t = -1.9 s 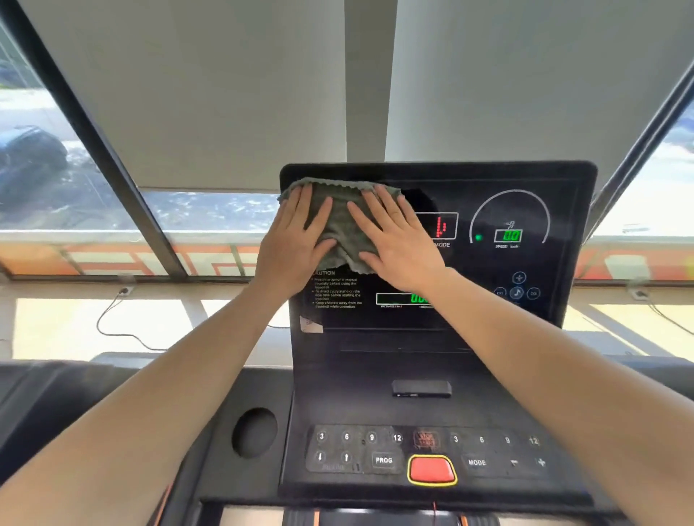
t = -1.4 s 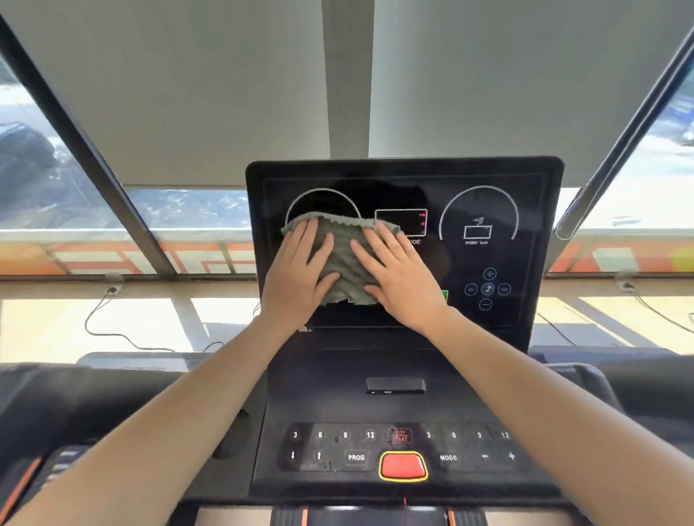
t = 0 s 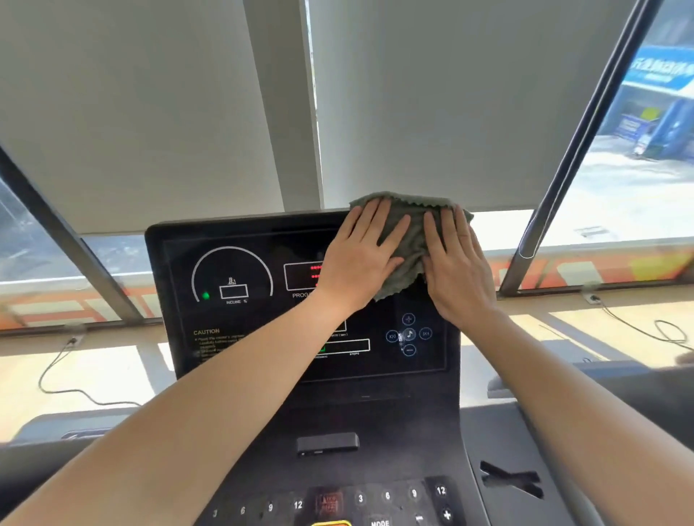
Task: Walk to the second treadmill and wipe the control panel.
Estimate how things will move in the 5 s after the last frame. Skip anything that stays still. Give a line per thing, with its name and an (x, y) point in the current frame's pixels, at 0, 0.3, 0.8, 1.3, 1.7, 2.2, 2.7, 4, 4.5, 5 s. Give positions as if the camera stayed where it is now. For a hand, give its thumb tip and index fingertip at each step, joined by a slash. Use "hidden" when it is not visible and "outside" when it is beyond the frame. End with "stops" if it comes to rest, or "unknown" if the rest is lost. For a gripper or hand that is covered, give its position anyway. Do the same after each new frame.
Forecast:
gray-green cleaning cloth: (412, 236) (343, 240) (222, 289) (269, 380) (340, 384) (241, 425) (229, 498) (355, 462) (342, 441) (368, 445)
left hand: (398, 256)/(400, 215) (327, 252)/(325, 218) (200, 299)/(197, 276) (242, 382)/(242, 376) (316, 379)/(318, 380) (210, 437)/(218, 423) (201, 514)/(210, 500) (330, 466)/(338, 459) (295, 471)/(309, 442) (285, 480)/(294, 444)
right hand: (428, 250)/(437, 213) (358, 252)/(361, 213) (251, 307)/(234, 273) (306, 386)/(292, 375) (372, 391)/(366, 387) (275, 431)/(269, 430) (278, 525)/(253, 509) (372, 482)/(366, 461) (340, 455)/(338, 434) (377, 451)/(368, 440)

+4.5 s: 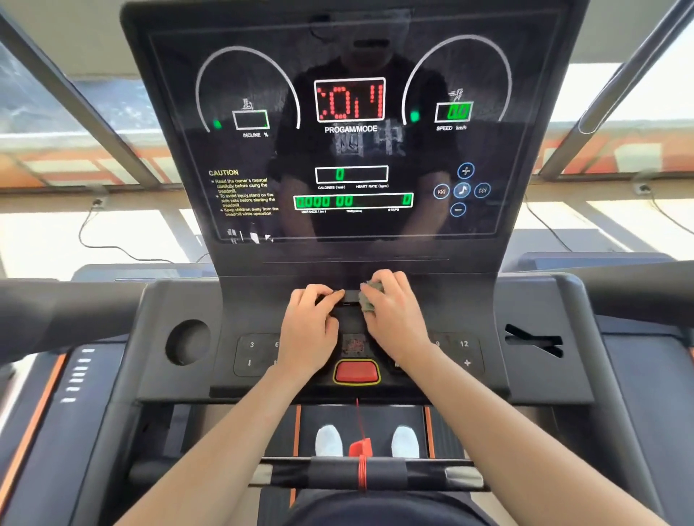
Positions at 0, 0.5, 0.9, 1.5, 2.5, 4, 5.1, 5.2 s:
gray-green cleaning cloth: (370, 295) (396, 300) (405, 295) (491, 291) (394, 315) (420, 370) (454, 314) (446, 338)
left hand: (323, 316)/(336, 294) (314, 323)/(322, 295) (360, 323)/(362, 293) (373, 321)/(371, 294) (357, 325)/(366, 292) (351, 318)/(357, 296) (354, 323)/(355, 297) (359, 324)/(356, 298)
right hand: (367, 307)/(366, 288) (404, 306)/(396, 296) (411, 318)/(405, 293) (492, 302)/(490, 288) (406, 335)/(396, 324) (428, 384)/(421, 376) (458, 316)/(461, 311) (448, 340)/(452, 337)

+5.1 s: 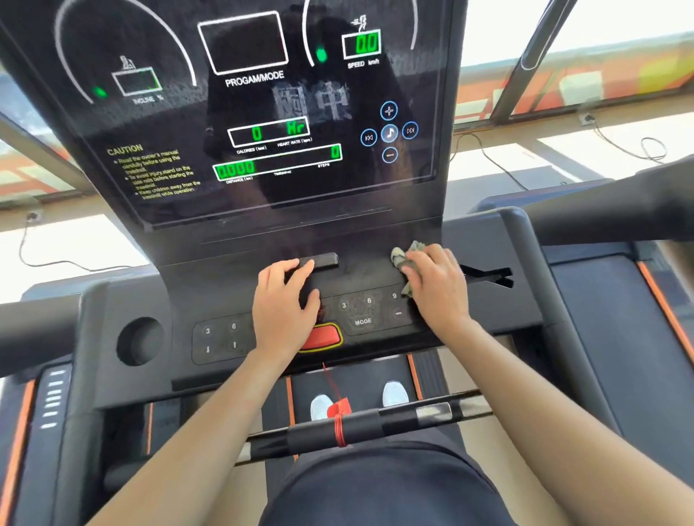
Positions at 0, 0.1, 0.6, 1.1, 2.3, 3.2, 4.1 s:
gray-green cleaning cloth: (408, 265) (403, 289) (429, 308) (400, 273) (397, 281) (409, 296) (435, 325)
left hand: (311, 290)/(307, 265) (315, 291)/(309, 265) (379, 326)/(384, 301) (350, 303)/(350, 271) (395, 286)/(391, 274) (375, 296)/(394, 281) (410, 372)/(422, 321)
right hand: (411, 265)/(414, 260) (405, 291)/(409, 287) (433, 313)/(436, 308) (406, 286)/(402, 272) (402, 285)/(400, 264) (423, 325)/(424, 291) (449, 361)/(447, 324)

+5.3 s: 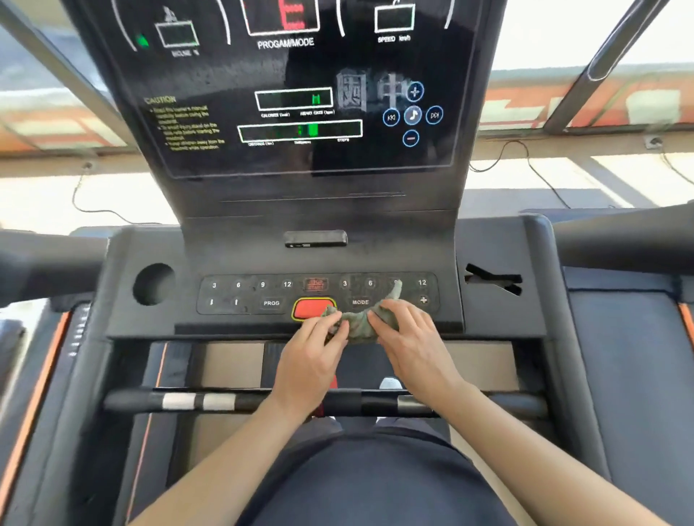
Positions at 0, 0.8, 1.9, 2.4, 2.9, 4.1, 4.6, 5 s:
gray-green cleaning cloth: (361, 321) (321, 316) (254, 286) (242, 299) (225, 235) (235, 313) (267, 258) (356, 249)
left hand: (337, 332)/(339, 323) (303, 324)/(305, 304) (239, 311)/(244, 290) (223, 318)/(229, 298) (212, 254)/(210, 225) (214, 329)/(221, 309) (247, 270)/(253, 258) (326, 254)/(331, 254)
right hand: (387, 339)/(376, 312) (350, 317)/(343, 310) (279, 313)/(273, 281) (268, 341)/(258, 307) (239, 261)/(236, 222) (264, 351)/(253, 315) (293, 271)/(290, 272) (387, 252)/(380, 254)

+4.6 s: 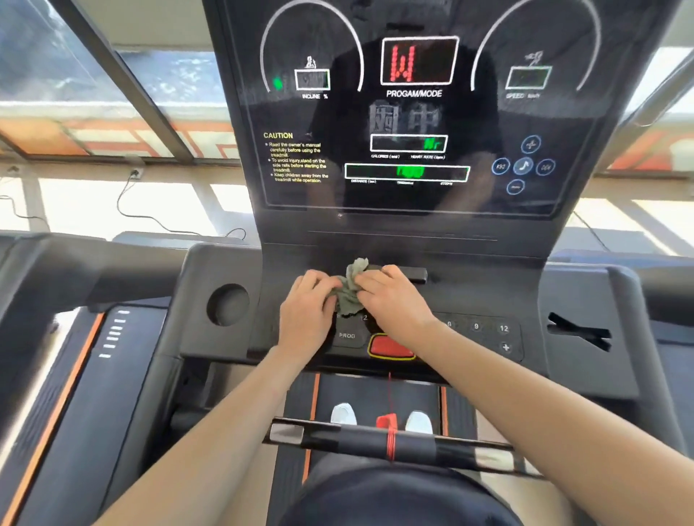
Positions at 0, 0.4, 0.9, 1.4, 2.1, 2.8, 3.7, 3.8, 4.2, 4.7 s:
gray-green cleaning cloth: (349, 289) (441, 289) (339, 295) (313, 333) (302, 344) (296, 280) (319, 279) (290, 273) (346, 277) (299, 277)
left hand: (329, 299)/(338, 287) (411, 291)/(417, 291) (310, 300)/(321, 296) (299, 352)/(288, 354) (290, 366)/(280, 361) (281, 291)/(280, 279) (272, 325)/(257, 307) (271, 326)/(256, 309) (272, 327)/(256, 309) (288, 310)/(286, 288)
right hand: (374, 304)/(370, 304) (471, 295)/(465, 296) (380, 316)/(371, 310) (351, 357)/(329, 340) (336, 374)/(318, 357) (319, 309)/(309, 279) (326, 317)/(326, 283) (297, 310)/(293, 275) (358, 310)/(358, 277) (322, 307)/(297, 286)

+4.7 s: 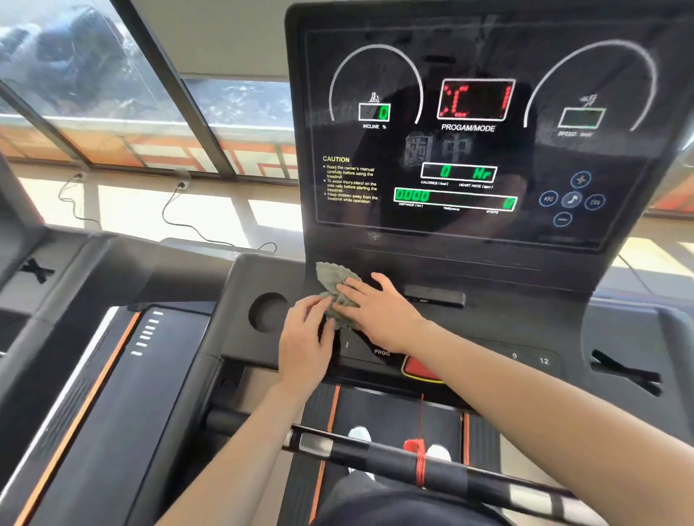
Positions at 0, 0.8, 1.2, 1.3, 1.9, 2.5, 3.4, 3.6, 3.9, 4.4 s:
gray-green cleaning cloth: (338, 291) (351, 285) (350, 283) (340, 283) (341, 321) (340, 324) (463, 287) (511, 300) (474, 300) (506, 322)
left hand: (327, 322)/(327, 300) (326, 313)/(321, 295) (324, 321)/(322, 301) (324, 326)/(319, 304) (324, 352)/(305, 320) (307, 357)/(303, 322) (344, 365)/(315, 327) (345, 365)/(315, 330) (340, 366)/(310, 335) (361, 375)/(315, 347)
right hand: (359, 322)/(336, 300) (369, 324)/(354, 299) (348, 318)/(345, 292) (342, 314)/(336, 289) (351, 348)/(328, 326) (366, 342)/(334, 326) (486, 300)/(472, 294) (532, 322)/(519, 306) (479, 328)/(475, 319) (524, 347)/(508, 340)

